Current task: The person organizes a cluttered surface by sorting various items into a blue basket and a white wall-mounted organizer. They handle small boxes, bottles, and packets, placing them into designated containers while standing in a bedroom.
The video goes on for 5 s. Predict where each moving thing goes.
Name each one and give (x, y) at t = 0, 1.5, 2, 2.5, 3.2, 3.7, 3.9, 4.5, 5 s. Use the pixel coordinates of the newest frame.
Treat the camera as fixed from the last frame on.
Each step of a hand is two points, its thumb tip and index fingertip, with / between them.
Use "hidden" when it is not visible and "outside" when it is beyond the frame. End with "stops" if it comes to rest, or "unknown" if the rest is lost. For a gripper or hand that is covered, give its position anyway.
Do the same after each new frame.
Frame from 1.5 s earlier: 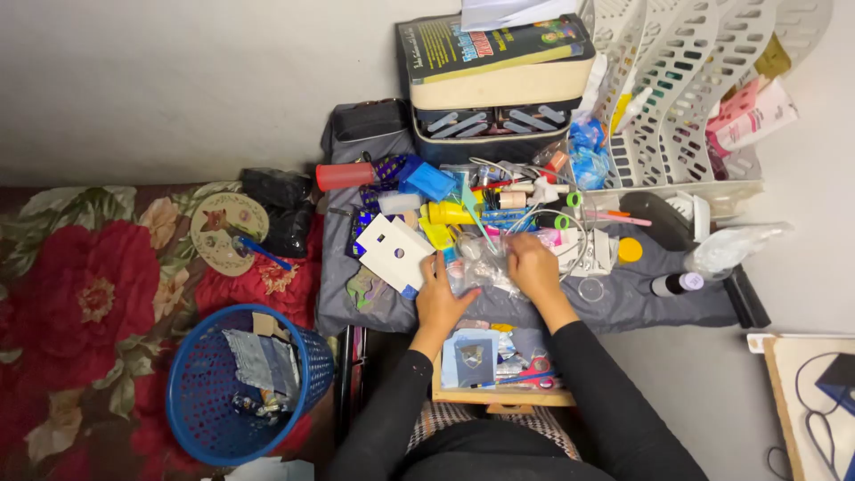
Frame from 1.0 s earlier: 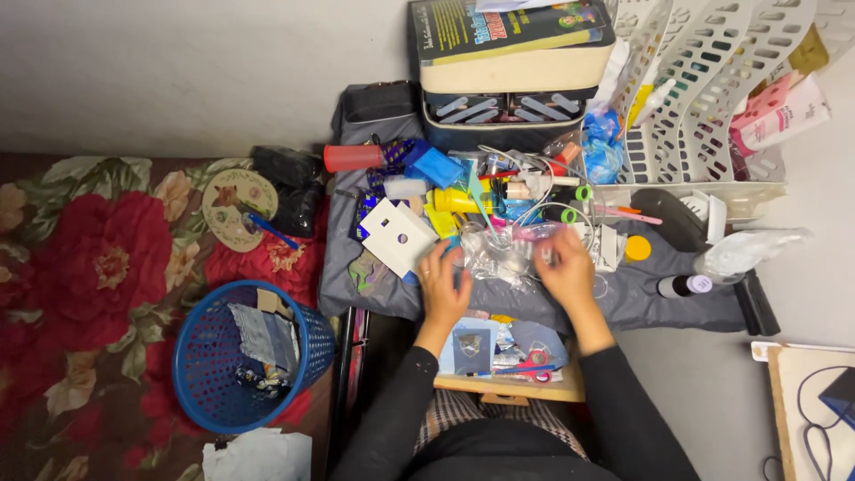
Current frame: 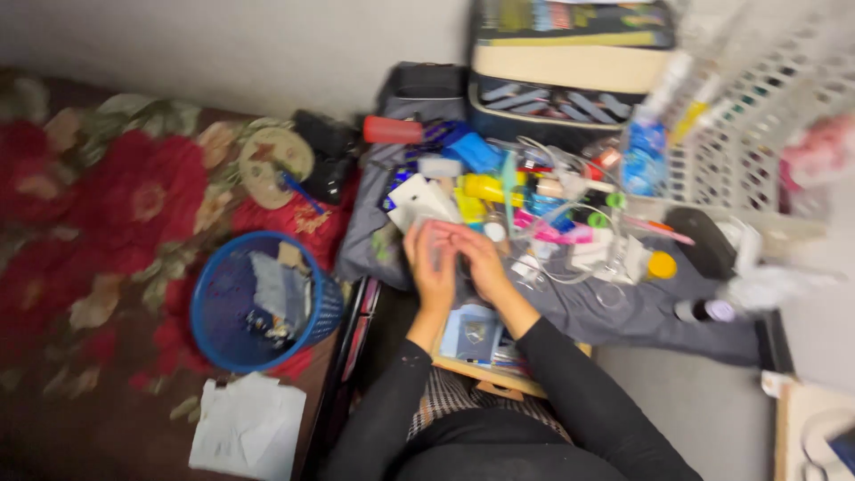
clear plastic wrapper: (452, 251) (271, 282) (271, 282) (271, 282) (271, 282) (271, 282) (271, 282) hidden hidden
white card packaging: (422, 206) (254, 285) (254, 285) (254, 285) (254, 285) (254, 285) (254, 285) hidden hidden
crumpled green scrap: (386, 244) (380, 233) (391, 222) (341, 248) (271, 285) (271, 285) (271, 285) hidden hidden
cotton buds box: (438, 167) (438, 167) (438, 167) (438, 167) (439, 166) (476, 181) (548, 233) (753, 203) (760, 173)
blue plastic packet: (644, 158) (644, 158) (644, 158) (644, 158) (644, 158) (644, 158) (644, 158) (671, 157) (654, 173)
left hand: (448, 244)/(431, 222) (332, 247)/(308, 230) (383, 231)/(372, 214) (307, 257)/(270, 257) (435, 177)/(433, 156) (466, 196)/(455, 168) (532, 231)/(530, 204) (650, 199)/(667, 177) (658, 151)/(673, 139)
right hand: (457, 238)/(440, 224) (383, 243)/(389, 214) (397, 231)/(408, 201) (367, 220)/(369, 195) (453, 179)/(449, 156) (496, 219)/(512, 187) (554, 242)/(574, 226) (746, 225)/(793, 212) (751, 202)/(794, 181)

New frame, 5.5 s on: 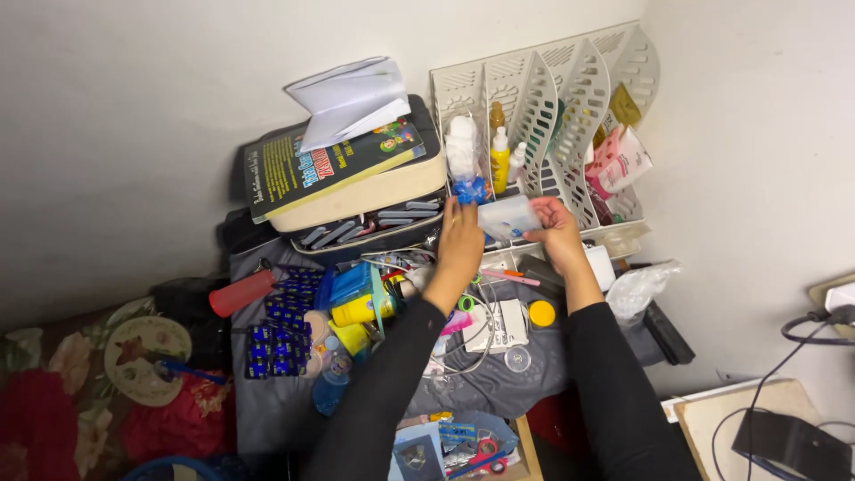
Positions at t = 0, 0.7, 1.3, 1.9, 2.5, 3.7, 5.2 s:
cotton buds box: (509, 218) (542, 189) (526, 229) (488, 229) (503, 214) hidden (520, 228)
blue plastic packet: (469, 194) (468, 198) (475, 205) (475, 205) (468, 207) (467, 198) (477, 212)
left hand: (473, 232)/(472, 217) (484, 241)/(484, 239) (492, 270)/(486, 263) (478, 266)/(472, 265) (467, 227)/(470, 203) (456, 239)/(455, 229) (486, 238)/(494, 210)
right hand: (526, 239)/(530, 206) (551, 218)/(568, 184) (535, 250)/(548, 220) (504, 242)/(492, 212) (511, 228)/(520, 203) (466, 236)/(473, 229) (528, 221)/(546, 210)

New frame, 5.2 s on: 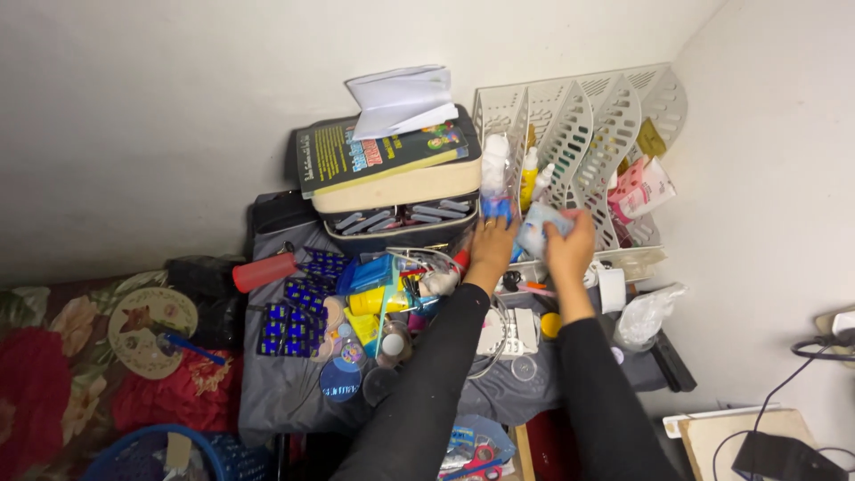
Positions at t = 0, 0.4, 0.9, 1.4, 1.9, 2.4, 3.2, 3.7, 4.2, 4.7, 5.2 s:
cotton buds box: (541, 228) (522, 207) (498, 192) (528, 200) (530, 214) (529, 213) (532, 224) stops
silver pill blister strip: hidden hidden hidden hidden hidden hidden hidden hidden (406, 278) (413, 345) (439, 430)
left hand: (504, 239)/(515, 213) (504, 251)/(503, 241) (509, 270)/(514, 253) (510, 268)/(507, 253) (510, 254)/(508, 244) (512, 262)/(517, 238) (513, 266)/(506, 252) (362, 310)/(367, 301) (381, 325)/(364, 306) (389, 352)/(400, 330) (418, 394)/(429, 384)
right hand: (547, 224)/(566, 216) (515, 221)/(531, 214) (495, 204)/(512, 193) (524, 211)/(545, 205) (523, 226)/(539, 213) (519, 224)/(531, 218) (572, 239)/(569, 215) (431, 301)/(433, 263) (451, 263)/(450, 268) (457, 326)/(447, 320) (481, 436)/(468, 422)

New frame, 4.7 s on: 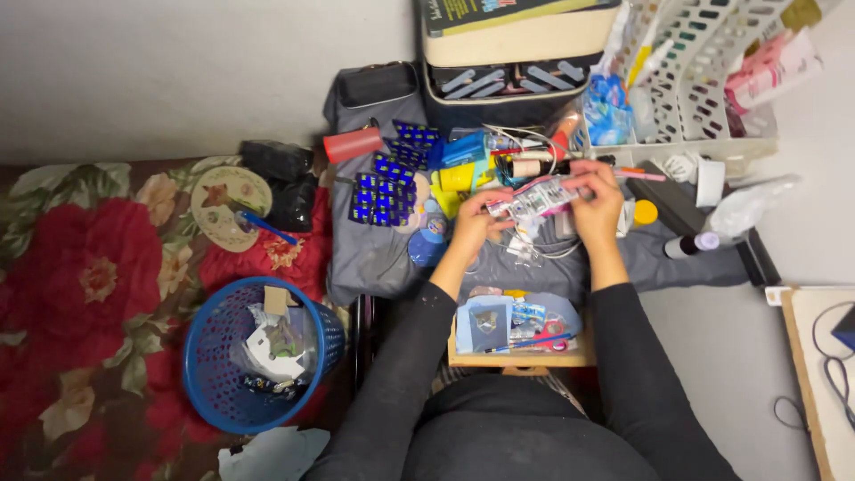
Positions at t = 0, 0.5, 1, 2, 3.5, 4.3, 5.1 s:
silver pill blister strip: (537, 200) (539, 295) (539, 299) (537, 308) stops
small white and yellow packet: (522, 247) (522, 247) (539, 238) (653, 175) hidden hidden hidden
left hand: (491, 223)/(505, 201) (513, 266)/(525, 258) (527, 248)/(527, 225) (618, 203)/(614, 182) (519, 176)/(524, 162) (528, 174)/(537, 158) (527, 175)/(521, 155)
right hand: (573, 193)/(567, 184) (571, 308)/(560, 294) (533, 246)/(545, 238) (643, 185)/(644, 175) (616, 186)/(633, 163) (569, 196)/(569, 175) (546, 159)/(552, 130)

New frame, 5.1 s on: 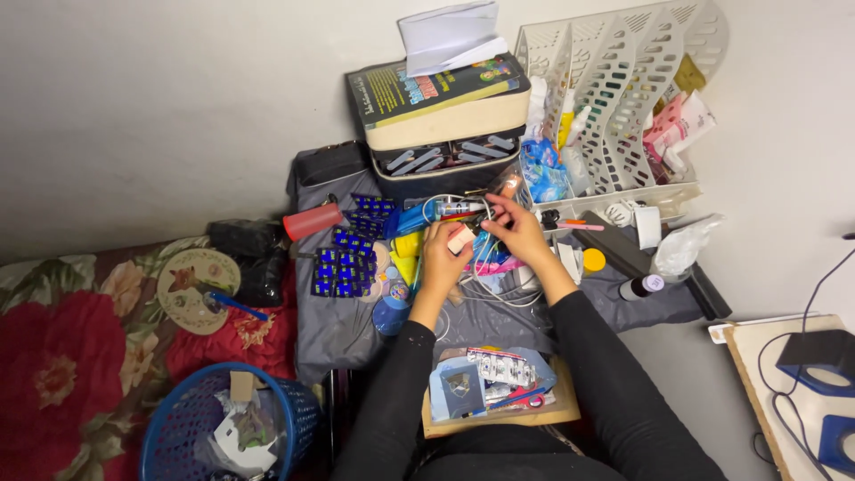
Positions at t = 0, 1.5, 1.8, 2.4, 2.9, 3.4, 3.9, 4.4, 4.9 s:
peach foundation bottle with black cap: (464, 237) (586, 100) hidden hidden hidden hidden hidden hidden hidden
small clear bottle with white cap: (458, 207) (458, 207) (458, 207) (458, 207) (457, 219) (566, 169) (624, 122) (592, 120) hidden
left hand: (467, 245)/(458, 228) (551, 118)/(549, 102) (546, 124)/(544, 107) (451, 201)/(459, 188) (418, 242)/(418, 228) (487, 217)/(487, 202) (546, 186)/(547, 173) (541, 179)/(542, 166) (495, 191)/(496, 182)
right hand: (485, 227)/(487, 201) (597, 90)/(597, 75) (621, 90)/(610, 86) (514, 193)/(509, 186) (471, 223)/(467, 211) (567, 165)/(583, 156) (620, 116)/(637, 104) (590, 126)/(592, 118) (574, 161)/(568, 155)

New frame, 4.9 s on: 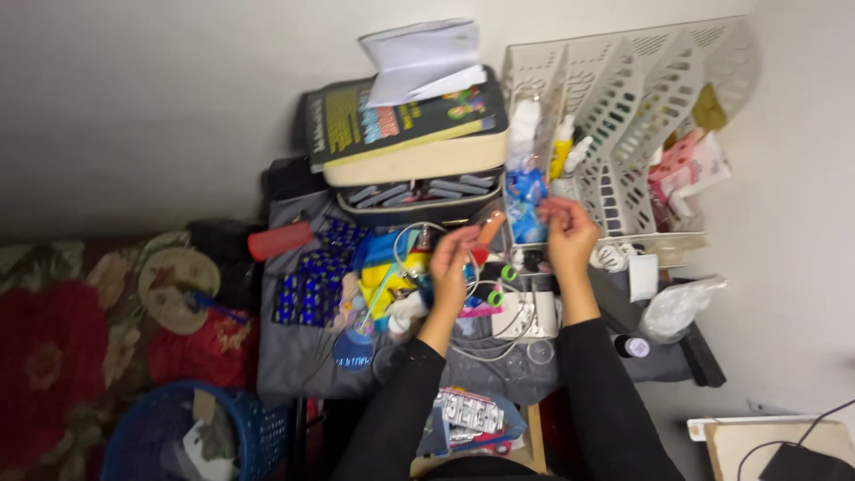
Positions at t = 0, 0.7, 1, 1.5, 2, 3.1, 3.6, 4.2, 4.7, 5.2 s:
red makeup brush: (434, 259) (426, 265) (427, 269) (452, 257) (445, 272) (357, 278) (312, 277) (407, 241) (465, 219) (507, 205)
mint green tail comb: (383, 287) (383, 287) (383, 287) (393, 290) (368, 295) (309, 267) (304, 289) (392, 255) (461, 196) (502, 207)
yellow tube: (383, 278) (383, 278) (383, 278) (383, 278) (383, 278) (383, 278) (399, 285) (409, 266) (509, 241) (639, 147)
left hand: (463, 244)/(467, 232) (363, 304)/(359, 291) (387, 301)/(382, 286) (386, 313)/(373, 295) (354, 315)/(351, 312) (372, 281)/(360, 264) (338, 302)/(348, 296) (398, 275)/(399, 260) (479, 238)/(496, 237) (509, 225)/(525, 228)
right hand: (557, 211)/(550, 204) (461, 266)/(448, 258) (454, 265)/(451, 257) (478, 267)/(476, 256) (482, 271)/(484, 270) (427, 293)/(424, 279) (442, 271)/(442, 259) (413, 260)/(417, 257) (510, 234)/(513, 224) (651, 126)/(648, 116)

